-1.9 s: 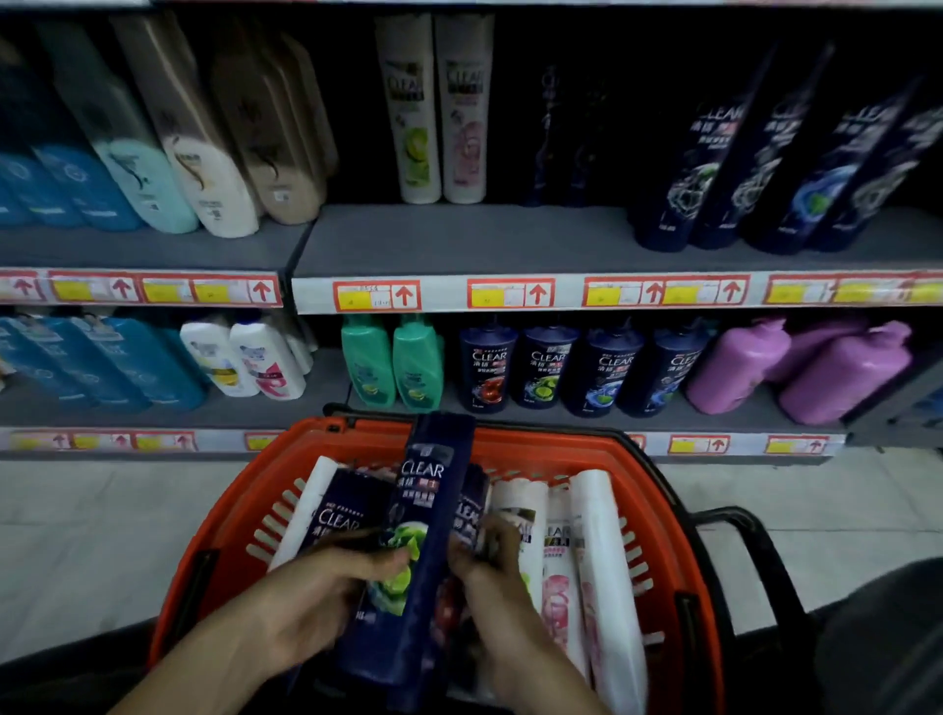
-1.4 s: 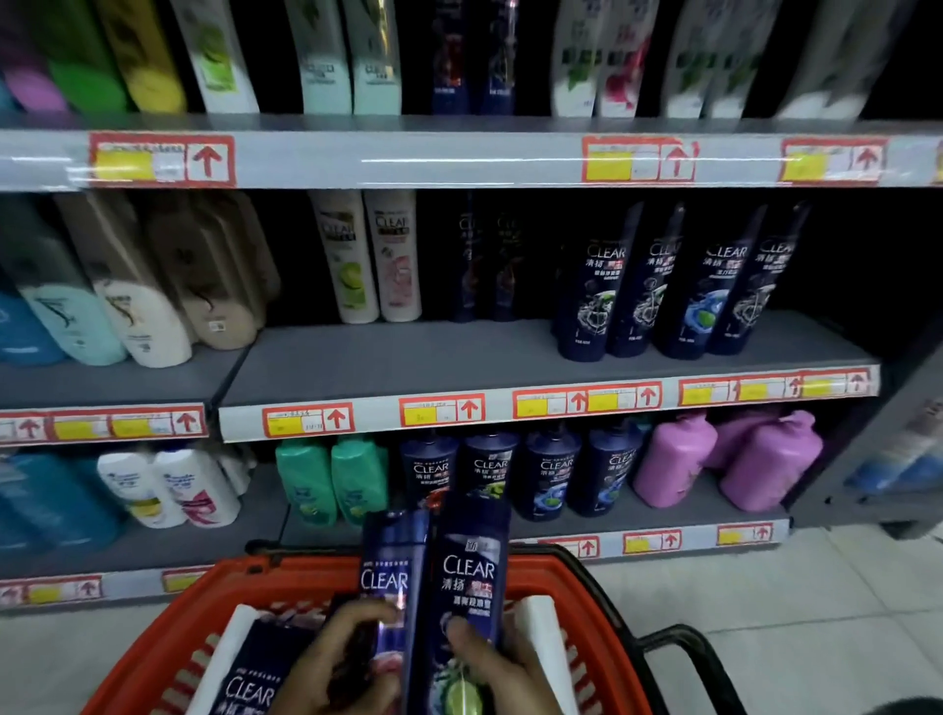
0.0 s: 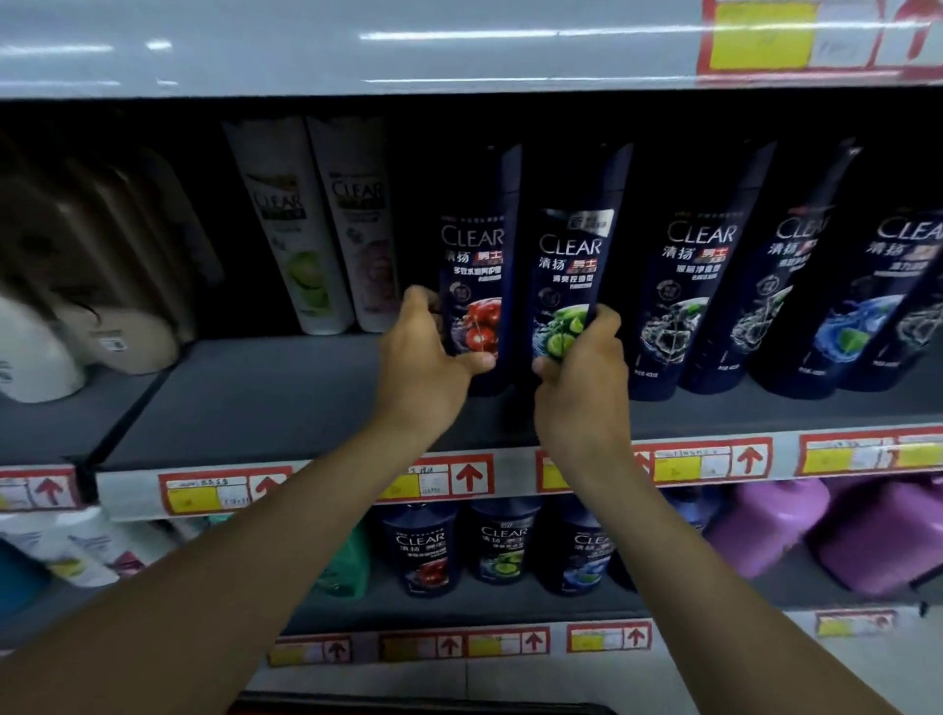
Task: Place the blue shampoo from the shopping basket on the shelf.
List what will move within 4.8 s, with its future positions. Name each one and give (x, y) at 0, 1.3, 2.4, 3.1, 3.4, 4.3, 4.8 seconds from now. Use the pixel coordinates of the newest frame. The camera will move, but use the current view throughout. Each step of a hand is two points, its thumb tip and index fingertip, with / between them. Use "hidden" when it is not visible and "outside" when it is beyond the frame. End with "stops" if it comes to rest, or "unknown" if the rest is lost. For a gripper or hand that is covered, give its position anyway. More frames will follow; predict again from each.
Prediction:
dark blue CLEAR bottle with lime label: (572, 273) (522, 316) (522, 316) hidden hidden hidden hidden
dark blue CLEAR bottle with red label: (479, 273) (453, 291) (453, 291) hidden hidden hidden hidden
dark blue CLEAR bottle with red label: outside outside hidden (425, 325) (458, 311) (481, 286) (479, 307)
dark blue CLEAR bottle with red label: outside outside outside (582, 335) (580, 310) (579, 287) (569, 305)
left hand: (492, 354)/(453, 311) (306, 495)/(310, 442) unknown
right hand: (554, 370)/(583, 301) (492, 504)/(490, 436) outside (564, 420)/(576, 327) (560, 377)/(585, 288) (556, 371)/(607, 297) (569, 488)/(597, 415)

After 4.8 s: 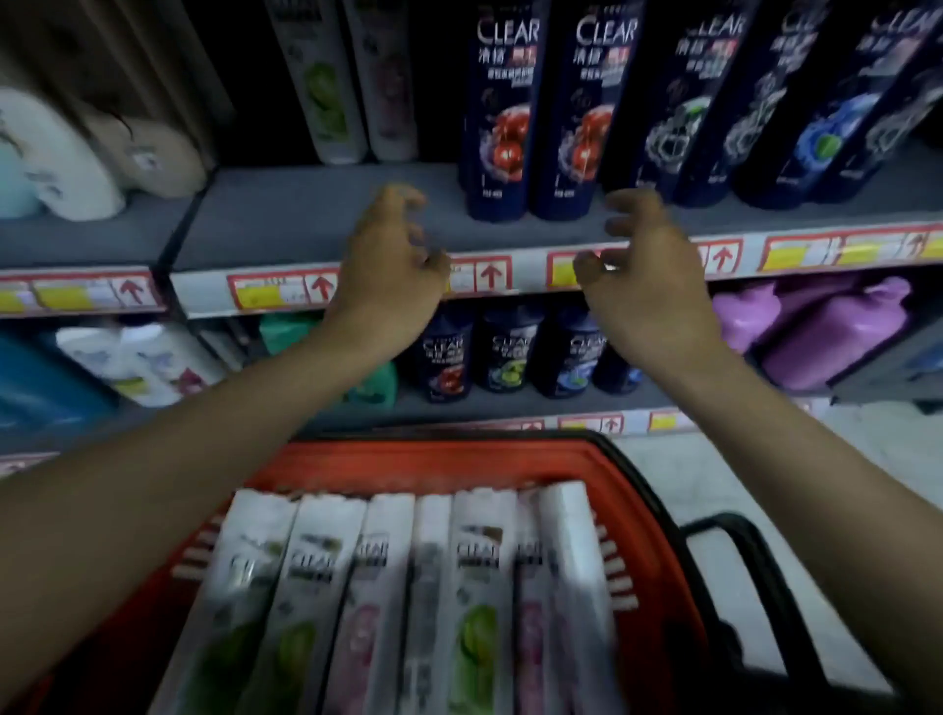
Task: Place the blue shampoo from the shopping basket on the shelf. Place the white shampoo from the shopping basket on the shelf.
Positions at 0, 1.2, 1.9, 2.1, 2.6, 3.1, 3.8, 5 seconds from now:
white CLEAR bottle with lime label: (479, 607) (482, 635) (381, 564) (316, 345) (204, 103) (222, 88) (291, 49) (293, 118)
white CLEAR bottle with pink label: (584, 597) (559, 615) (473, 564) (413, 373) (323, 105) (395, 89) (382, 53) (363, 121)
left hand: (441, 251)/(430, 204) (496, 636)/(480, 608) (382, 598)/(395, 514) (324, 418)/(321, 316) (248, 189)/(202, 92) (290, 206)/(246, 153) (332, 164)/(311, 148) (419, 583)/(392, 577)
right hand: (581, 253)/(607, 195) (548, 631)/(535, 621) (454, 609)/(440, 536) (396, 452)/(380, 369) (326, 175)/(309, 94) (376, 192)/(415, 135) (401, 162)/(405, 141) (540, 543)/(551, 510)

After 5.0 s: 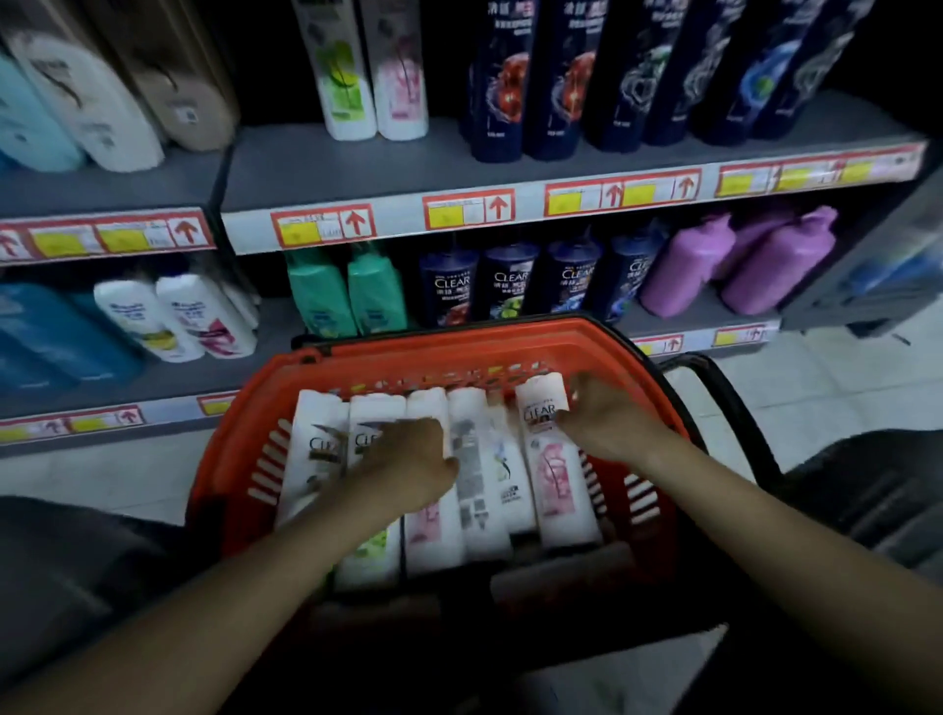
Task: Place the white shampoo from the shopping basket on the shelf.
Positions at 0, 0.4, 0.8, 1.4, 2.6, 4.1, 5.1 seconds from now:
white CLEAR bottle with lime label: (371, 494) (371, 494) (393, 491) (424, 465) (317, 49) (322, 28) (322, 28)
white CLEAR bottle with pink label: (556, 461) (554, 460) (497, 462) (485, 451) (409, 62) (394, 28) (394, 28)
white CLEAR bottle with lime label: (312, 464) (312, 464) (312, 464) (312, 464) (312, 464) (312, 464) (345, 484)
white CLEAR bottle with pink label: (432, 494) (432, 494) (432, 494) (432, 494) (432, 494) (432, 494) (410, 481)
left hand: (460, 456)/(435, 457) (359, 434)/(353, 421) (402, 482)/(372, 464) (438, 469)/(437, 448) (352, 112)/(312, 42) (341, 155)/(303, 66) (348, 496)/(340, 470)
right hand: (556, 414)/(560, 395) (535, 475)/(549, 456) (485, 480)/(483, 458) (474, 476)/(469, 442) (397, 113)/(404, 48) (401, 175)/(413, 103) (398, 487)/(416, 487)

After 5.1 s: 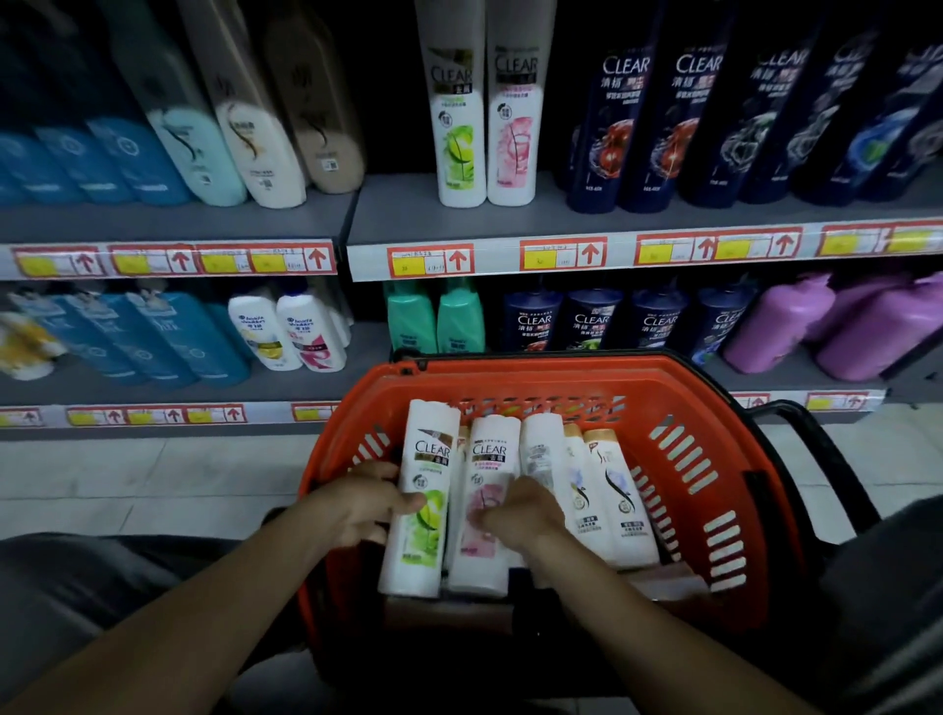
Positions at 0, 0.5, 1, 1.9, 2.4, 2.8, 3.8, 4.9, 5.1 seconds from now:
white CLEAR bottle with lime label: (421, 498) (467, 366) (458, 120) (457, 129) (462, 121) (466, 138) stops
white CLEAR bottle with pink label: (485, 504) (517, 406) (543, 116) (528, 119) (533, 116) (529, 133) stops
white CLEAR bottle with lime label: (547, 472) (547, 472) (547, 472) (547, 472) (547, 472) (547, 472) (531, 493) (372, 162) (355, 114)
left hand: (424, 510)/(419, 484) (454, 393)/(461, 337) (462, 182)/(444, 92) (464, 206)/(447, 159) (466, 199)/(453, 148) (472, 290)/(460, 208) (517, 497)/(507, 498) (412, 268)/(394, 201) (379, 214)/(362, 142)
right hand: (472, 509)/(489, 511) (512, 445)/(521, 400) (529, 202)/(544, 125) (511, 201)/(536, 151) (517, 198)/(540, 151) (546, 291)/(558, 226) (574, 498)/(545, 482) (428, 244)/(427, 204) (512, 176)/(526, 139)

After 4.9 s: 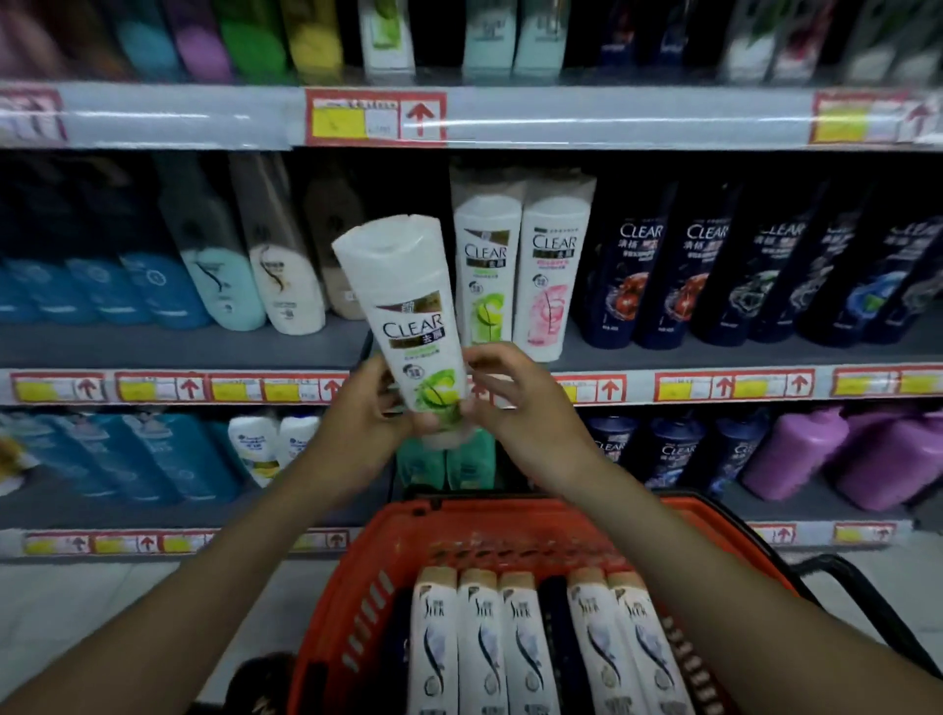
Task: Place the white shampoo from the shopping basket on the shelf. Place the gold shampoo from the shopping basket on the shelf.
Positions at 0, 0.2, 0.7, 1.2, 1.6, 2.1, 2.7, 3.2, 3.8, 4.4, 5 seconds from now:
white CLEAR bottle with lime label: (411, 327) (396, 278) (425, 276) (428, 274) (432, 295) stops
gold-capped white SLEK bottle: (433, 646) (433, 646) (433, 646) (433, 646) (433, 646) (423, 661) (440, 665) (647, 537) outside outside outside
gold-capped white SLEK bottle: (480, 646) (480, 646) (480, 646) (480, 646) (480, 646) (472, 653) (508, 648) (725, 538) outside outside outside
left hand: (439, 418)/(425, 353) (405, 357)/(396, 294) (426, 342)/(417, 304) (433, 345)/(415, 297) (440, 553)/(454, 552) (433, 660)/(414, 670) (458, 667)/(447, 640) (670, 568)/(636, 503) outside outside outside
right hand: (461, 401)/(460, 361) (540, 328)/(553, 294) (535, 327)/(556, 289) (551, 330)/(572, 300) (552, 544)/(549, 509) (475, 662)/(482, 670) (492, 655)/(495, 658) (717, 593)/(695, 530) outside outside outside

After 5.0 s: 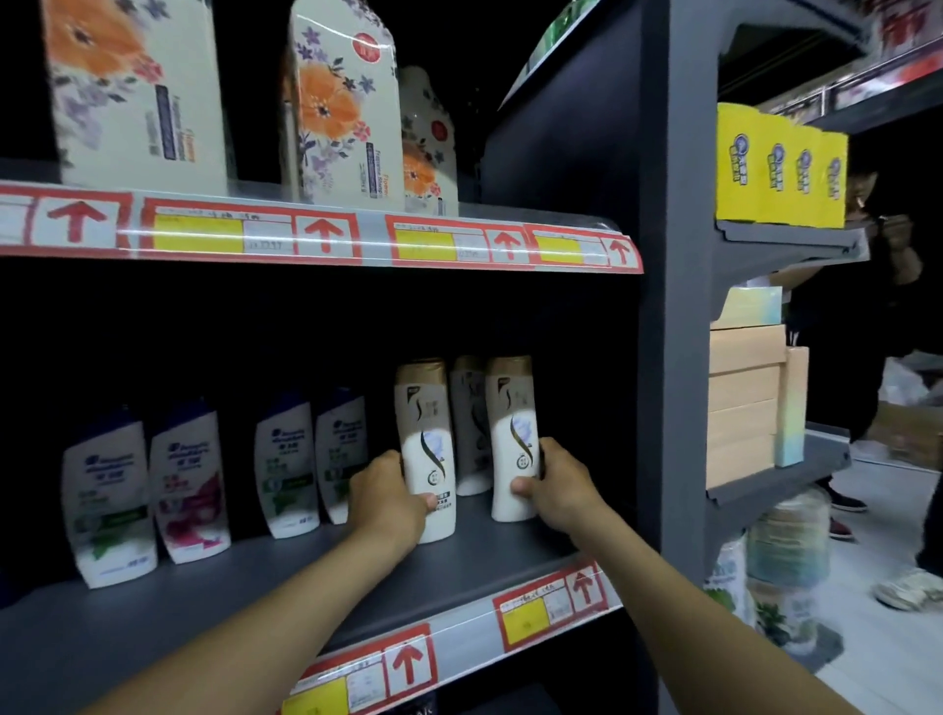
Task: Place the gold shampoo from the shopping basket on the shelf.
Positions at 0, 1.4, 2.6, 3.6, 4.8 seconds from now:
gold-capped white SLEK bottle: (427, 451) (363, 521) hidden hidden hidden
gold-capped white SLEK bottle: (513, 439) (416, 517) hidden hidden hidden
left hand: (435, 496)/(414, 473) outside/(194, 691) unknown
right hand: (511, 481)/(520, 455) outside/(330, 697) unknown

